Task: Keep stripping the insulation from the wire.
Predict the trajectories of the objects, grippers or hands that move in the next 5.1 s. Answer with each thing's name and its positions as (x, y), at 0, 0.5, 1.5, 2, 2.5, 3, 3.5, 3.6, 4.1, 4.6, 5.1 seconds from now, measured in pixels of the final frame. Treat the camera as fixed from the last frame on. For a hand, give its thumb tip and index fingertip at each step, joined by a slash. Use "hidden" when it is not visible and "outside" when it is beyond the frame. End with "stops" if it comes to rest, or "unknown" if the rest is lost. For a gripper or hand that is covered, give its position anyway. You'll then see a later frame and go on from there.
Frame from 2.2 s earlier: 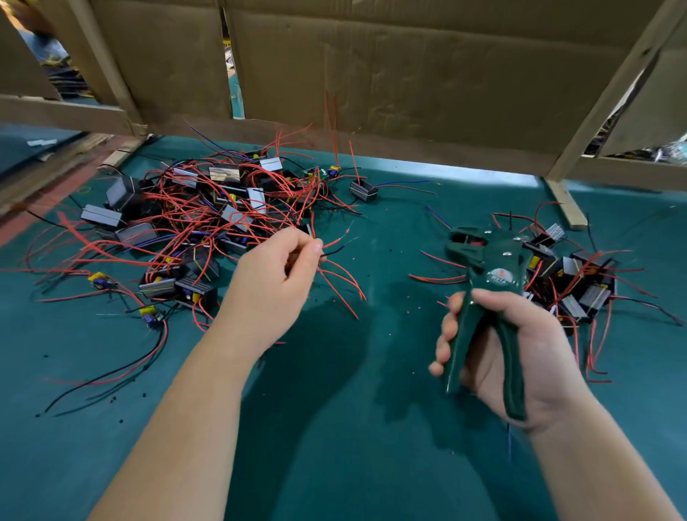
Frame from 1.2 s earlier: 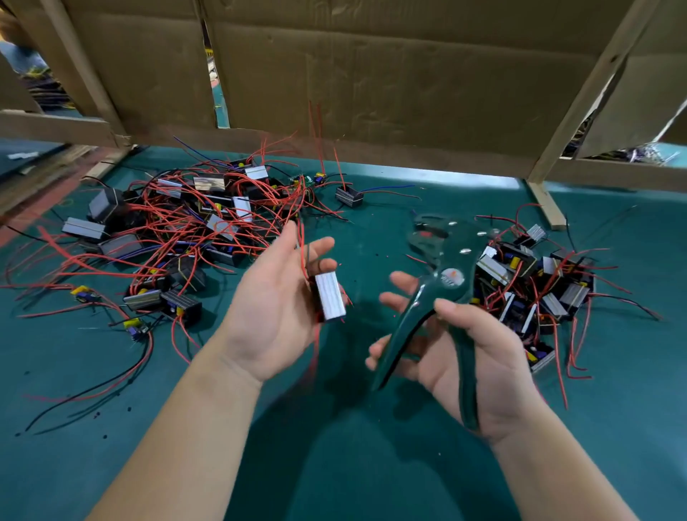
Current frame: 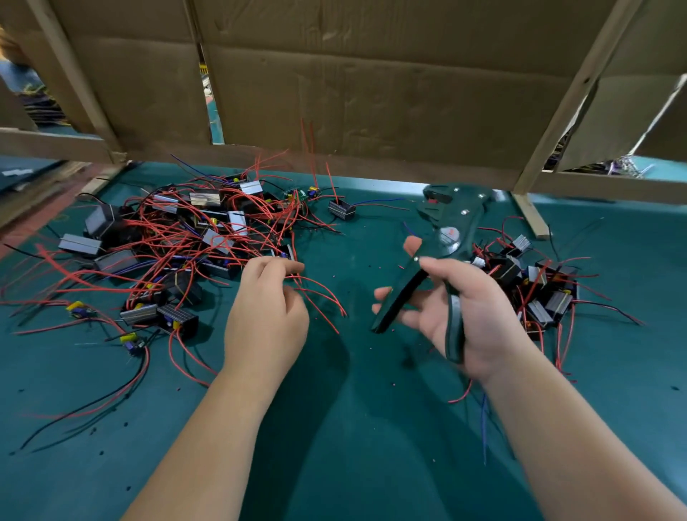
green wire stripper: (447, 244) (454, 257) (437, 297) (440, 295) (441, 296) (451, 294) (440, 299) (442, 298) (443, 298) (443, 298) (432, 304)
grey module with red wires: (177, 320) (177, 320) (177, 320) (224, 303) (273, 286) (270, 272) (253, 290) (247, 288) (266, 296) (288, 304) (313, 314)
left hand: (280, 285)/(300, 263) (262, 298)/(289, 258) (260, 308)/(254, 292) (212, 297)/(253, 277) (294, 305)/(289, 265) (270, 241)/(264, 254) (236, 257)/(240, 279) (227, 258)/(204, 270) (275, 280)/(283, 266) (279, 260)/(272, 270) (326, 286)/(319, 290)
right hand: (411, 266)/(404, 250) (426, 264)/(421, 268) (430, 319)/(378, 304) (437, 317)/(382, 303) (446, 327)/(379, 301) (465, 321)/(389, 296) (452, 330)/(375, 306) (453, 328)/(378, 301) (447, 312)/(380, 299) (453, 327)/(377, 295) (434, 331)/(367, 305)

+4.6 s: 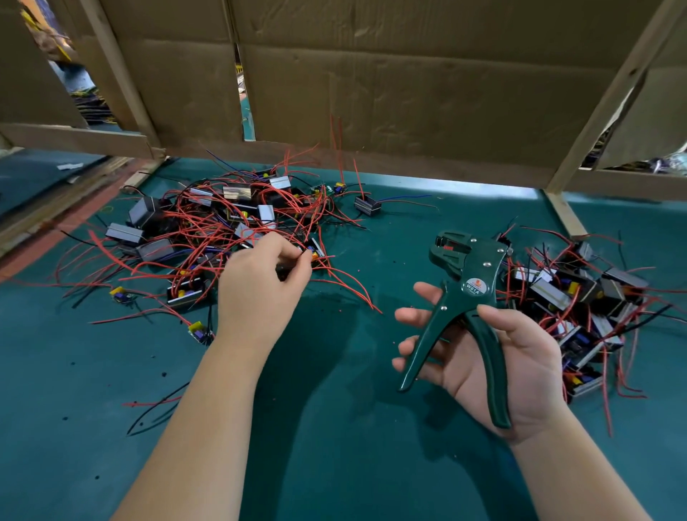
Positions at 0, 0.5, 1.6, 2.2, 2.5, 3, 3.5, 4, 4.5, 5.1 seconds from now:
green wire stripper: (471, 293) (459, 299) (425, 318) (429, 324) (426, 328) (418, 330) (451, 309) (415, 327) (419, 327) (425, 322)
grey module with red wires: (315, 295) (340, 305) hidden hidden hidden hidden hidden (329, 313) hidden hidden
left hand: (307, 252)/(301, 261) (352, 278)/(346, 282) (356, 273)/(365, 273) (365, 280)/(369, 283) (362, 286)/(360, 288) (357, 290)/(357, 293) (336, 295)/(349, 288) (347, 276)/(353, 273) (357, 279)/(363, 281) (358, 281)/(363, 285)
right hand: (482, 321)/(403, 289) (462, 325)/(392, 298) (426, 346)/(362, 336) (410, 345)/(380, 357) (413, 337)/(384, 367) (413, 323)/(385, 375) (444, 296)/(422, 345) (401, 352)/(379, 367) (403, 348)/(377, 362) (400, 311)/(391, 365)

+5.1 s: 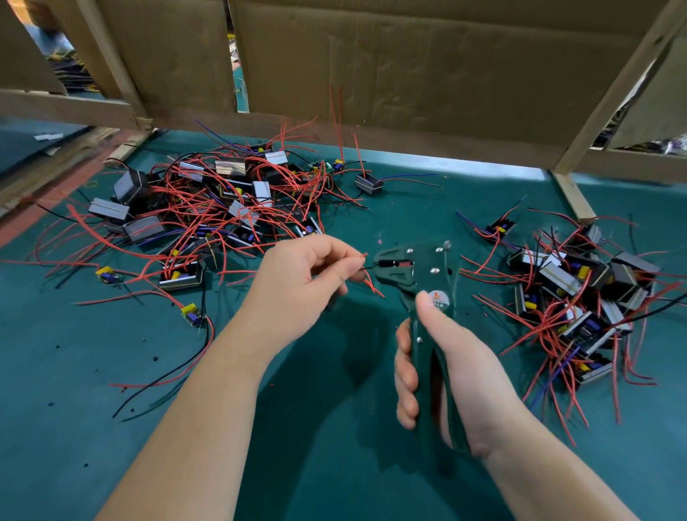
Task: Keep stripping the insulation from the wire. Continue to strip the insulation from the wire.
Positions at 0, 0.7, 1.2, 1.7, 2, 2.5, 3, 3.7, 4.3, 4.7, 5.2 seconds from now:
green wire stripper: (433, 306) (441, 295) (482, 275) (478, 279) (440, 299) (489, 277) (436, 293) (487, 276) (501, 259) (514, 265) (496, 268)
grey module with red wires: hidden hidden (353, 342) (370, 294) (367, 276) (354, 262) (392, 274) hidden hidden hidden hidden
grey module with red wires: (240, 238) (240, 238) (240, 238) (240, 238) (240, 238) (240, 238) (240, 238) (240, 238) (261, 241) (273, 243) (296, 202)
left hand: (360, 262)/(367, 266) (384, 280)/(395, 295) (387, 302)/(382, 325) (344, 242)/(351, 259) (342, 237)/(341, 256) (316, 228)/(318, 246) (365, 246)/(369, 259) (285, 275)/(285, 237) (265, 261)/(286, 244) (272, 250)/(258, 241) (283, 215)/(275, 199)
right hand: (407, 294)/(395, 350) (423, 324)/(364, 307) (462, 297)/(411, 261) (472, 299)/(407, 284) (436, 334)/(361, 312) (487, 293)/(413, 281) (426, 324)/(365, 301) (467, 288)/(425, 257) (468, 266)/(461, 268) (482, 279)/(470, 266) (473, 288)/(439, 257)

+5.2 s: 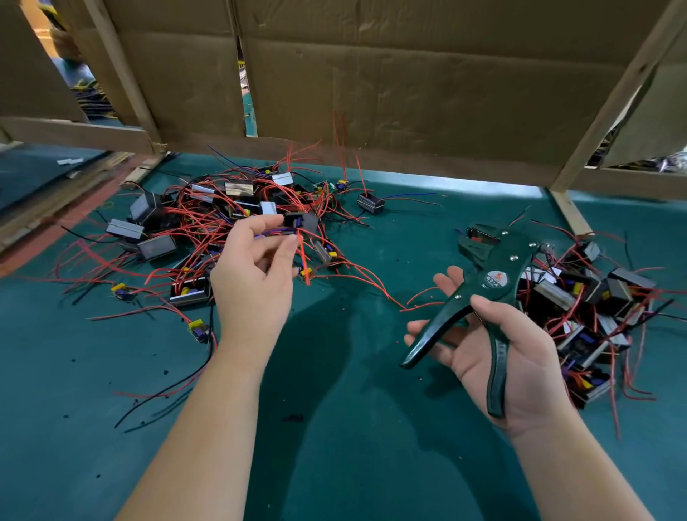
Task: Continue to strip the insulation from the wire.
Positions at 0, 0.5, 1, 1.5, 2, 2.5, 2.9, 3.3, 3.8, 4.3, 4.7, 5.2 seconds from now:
green wire stripper: (492, 285) (489, 285) (496, 284) (462, 299) (442, 316) (473, 295) (476, 294) (485, 290) (437, 323) (436, 329) (434, 331) (430, 330)
grey module with red wires: (301, 222) (316, 198) (337, 267) (325, 331) hidden hidden hidden hidden hidden hidden hidden hidden
left hand: (288, 234)/(282, 220) (301, 247)/(317, 206) (307, 221)/(314, 226) (367, 262)/(379, 302) (372, 276)/(374, 305) (385, 281)/(390, 319) (397, 296)/(405, 332) (395, 298)/(402, 308) (377, 280)/(370, 287) (364, 284)/(368, 287) (361, 286)/(364, 291) (360, 285)/(359, 290)
right hand: (469, 304)/(438, 273) (467, 306)/(434, 273) (478, 306)/(440, 270) (443, 331)/(407, 325) (442, 339)/(389, 349) (453, 320)/(395, 285) (450, 319)/(401, 287) (478, 311)/(416, 284) (437, 354)/(390, 365) (419, 366)/(390, 373) (415, 368)/(391, 375) (410, 367)/(389, 375)

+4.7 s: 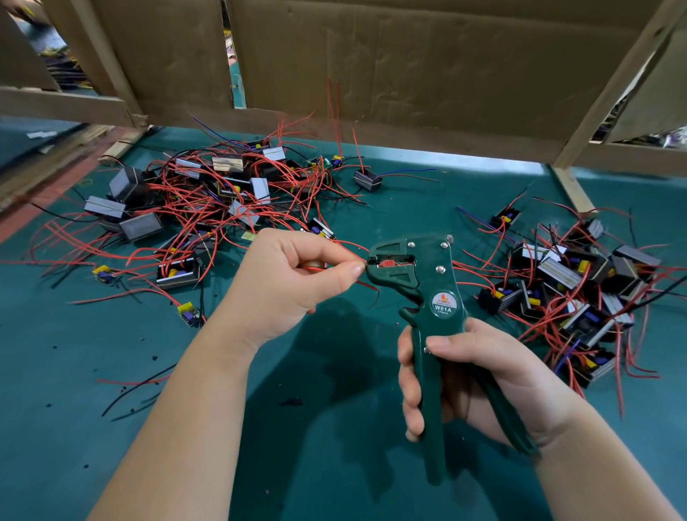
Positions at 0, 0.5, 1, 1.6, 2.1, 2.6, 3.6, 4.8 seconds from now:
green wire stripper: (440, 310) (436, 310) (437, 311) (425, 312) (478, 284) (435, 300) (434, 305) (429, 320)
left hand: (362, 264)/(365, 270) (360, 264)/(359, 269) (359, 263)/(359, 270) (349, 259)/(337, 276) (337, 270)/(336, 296) (343, 231)/(351, 250) (364, 248)/(368, 253) (354, 274)/(349, 284)
right hand: (421, 349)/(394, 357) (415, 349)/(392, 358) (419, 350)/(393, 357) (394, 323)/(387, 362) (458, 293)/(448, 330) (417, 342)/(394, 343) (428, 337)/(374, 342) (406, 353)/(389, 366)

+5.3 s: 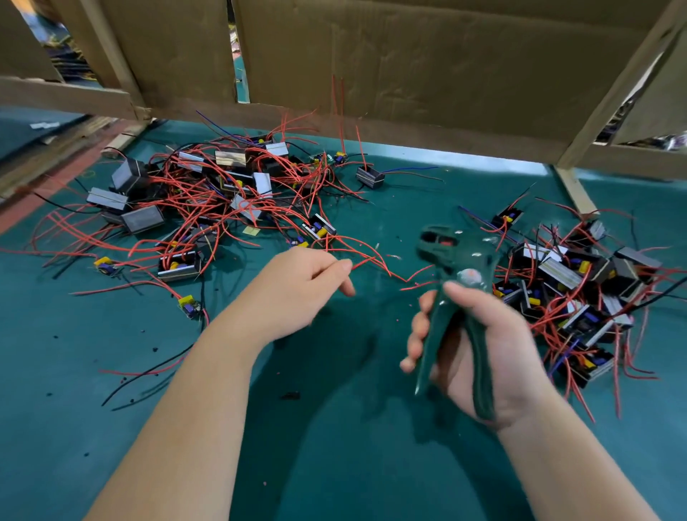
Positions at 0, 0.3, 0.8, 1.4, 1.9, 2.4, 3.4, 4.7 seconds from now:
green wire stripper: (465, 284) (477, 274) (496, 264) (462, 274) (520, 254) (442, 292) (520, 258) (520, 262)
grey module with red wires: (319, 228) (319, 228) (319, 228) (319, 228) (319, 228) (319, 228) (319, 228) (284, 160)
left hand: (347, 256)/(353, 292) (356, 259)/(366, 290) (362, 291)/(358, 320) (381, 277)/(390, 300) (328, 269)/(334, 295) (338, 236)/(358, 239) (290, 253)/(312, 230) (266, 183)/(235, 127)
right hand: (440, 287)/(419, 307) (453, 296)/(404, 278) (466, 284)/(428, 251) (429, 313)/(389, 268) (491, 275)/(453, 239) (437, 333)/(363, 300) (468, 274)/(475, 252) (483, 286)/(474, 237)

